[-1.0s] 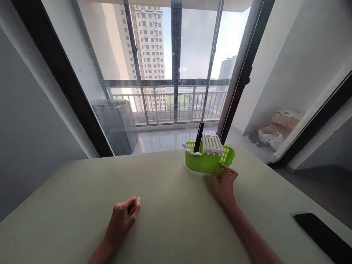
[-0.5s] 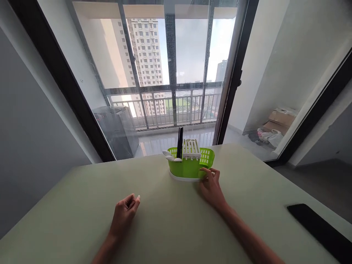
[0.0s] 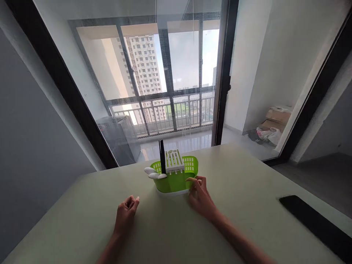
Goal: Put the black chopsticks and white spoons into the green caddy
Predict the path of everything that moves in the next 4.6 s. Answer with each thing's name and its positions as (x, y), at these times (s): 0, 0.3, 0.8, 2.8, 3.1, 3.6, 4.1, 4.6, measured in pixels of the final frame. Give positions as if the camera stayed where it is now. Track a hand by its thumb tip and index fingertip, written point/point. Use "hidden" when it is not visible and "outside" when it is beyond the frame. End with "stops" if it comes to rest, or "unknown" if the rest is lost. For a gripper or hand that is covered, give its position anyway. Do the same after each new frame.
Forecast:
bundle of black chopsticks: (163, 159) (163, 159) (163, 159) hidden (94, 237) (95, 235) (97, 238) outside
left hand: (140, 197)/(131, 208) (141, 198)/(131, 208) (137, 179)/(130, 191) unknown
right hand: (194, 196)/(187, 182) (192, 203)/(184, 186) (200, 229)/(195, 211) (204, 242)/(198, 244) stops

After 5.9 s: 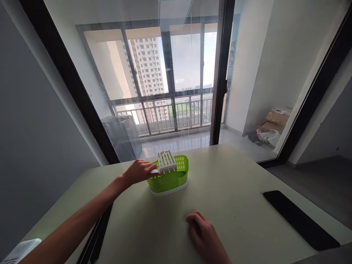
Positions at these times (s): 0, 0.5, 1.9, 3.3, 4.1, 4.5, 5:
green utensil caddy: (168, 177) (168, 177) (168, 177) (168, 177) (167, 175) (156, 170) (128, 171)
bunch of white spoons: (152, 172) (120, 163) (122, 212) (121, 212) (118, 213) stops
left hand: (159, 174)/(152, 172) (117, 152)/(117, 170) (130, 192)/(120, 200) (134, 186)/(128, 188) (176, 170)/(175, 158) (161, 163)/(164, 155) (129, 163)/(132, 155)

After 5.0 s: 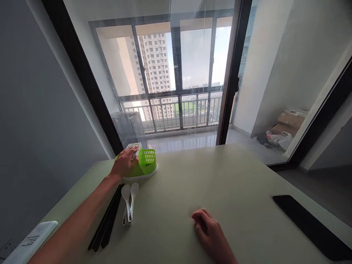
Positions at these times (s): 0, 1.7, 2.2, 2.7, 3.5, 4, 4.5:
green utensil caddy: (136, 164) (127, 166) stops
bundle of black chopsticks: (109, 218) (109, 218) (109, 218) (109, 218) (110, 212) (106, 209) (99, 208)

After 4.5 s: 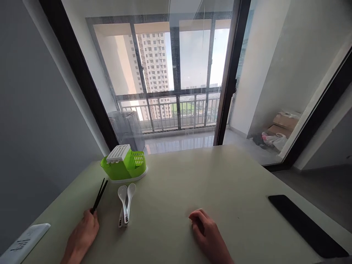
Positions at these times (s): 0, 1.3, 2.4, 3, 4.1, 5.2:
bundle of black chopsticks: (93, 210) (175, 197) (170, 210) (172, 214) stops
bunch of white spoons: (125, 204) (125, 204) (125, 204) (125, 204) (140, 194) (178, 190)
left hand: (97, 212)/(97, 216) (181, 208)/(180, 215) (174, 229)/(171, 208) (180, 229)/(173, 207) (143, 199)/(144, 208) unknown
right hand: (195, 222)/(190, 223) (163, 183)/(172, 199) (169, 188)/(170, 185) (176, 194)/(176, 187) (181, 196)/(180, 196) (186, 177)/(188, 186)

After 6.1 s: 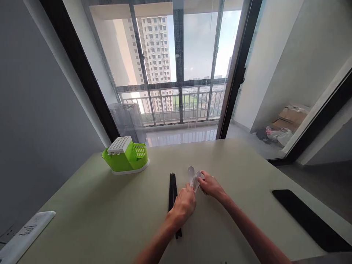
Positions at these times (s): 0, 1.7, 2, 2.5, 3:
green utensil caddy: (125, 157) (136, 157) (175, 152) (185, 154) (184, 154)
bunch of white spoons: (194, 184) (196, 199) stops
left hand: (193, 189)/(192, 192) (135, 141)/(135, 142) (178, 140)/(177, 139) (191, 144)/(188, 139) (161, 207)/(156, 220)
right hand: (197, 178)/(196, 179) (222, 203)/(217, 193) (223, 201)/(218, 193) (224, 201)/(218, 195) (224, 201)/(218, 198)

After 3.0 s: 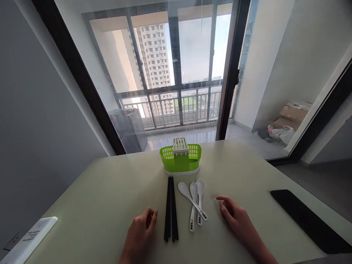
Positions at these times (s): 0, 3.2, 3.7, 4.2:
pair of black chopsticks: hidden (166, 200) (159, 210) (157, 217)
right hand: (220, 204)/(216, 201) (161, 191)/(161, 209) (151, 201)/(156, 216) (148, 211)/(149, 224)

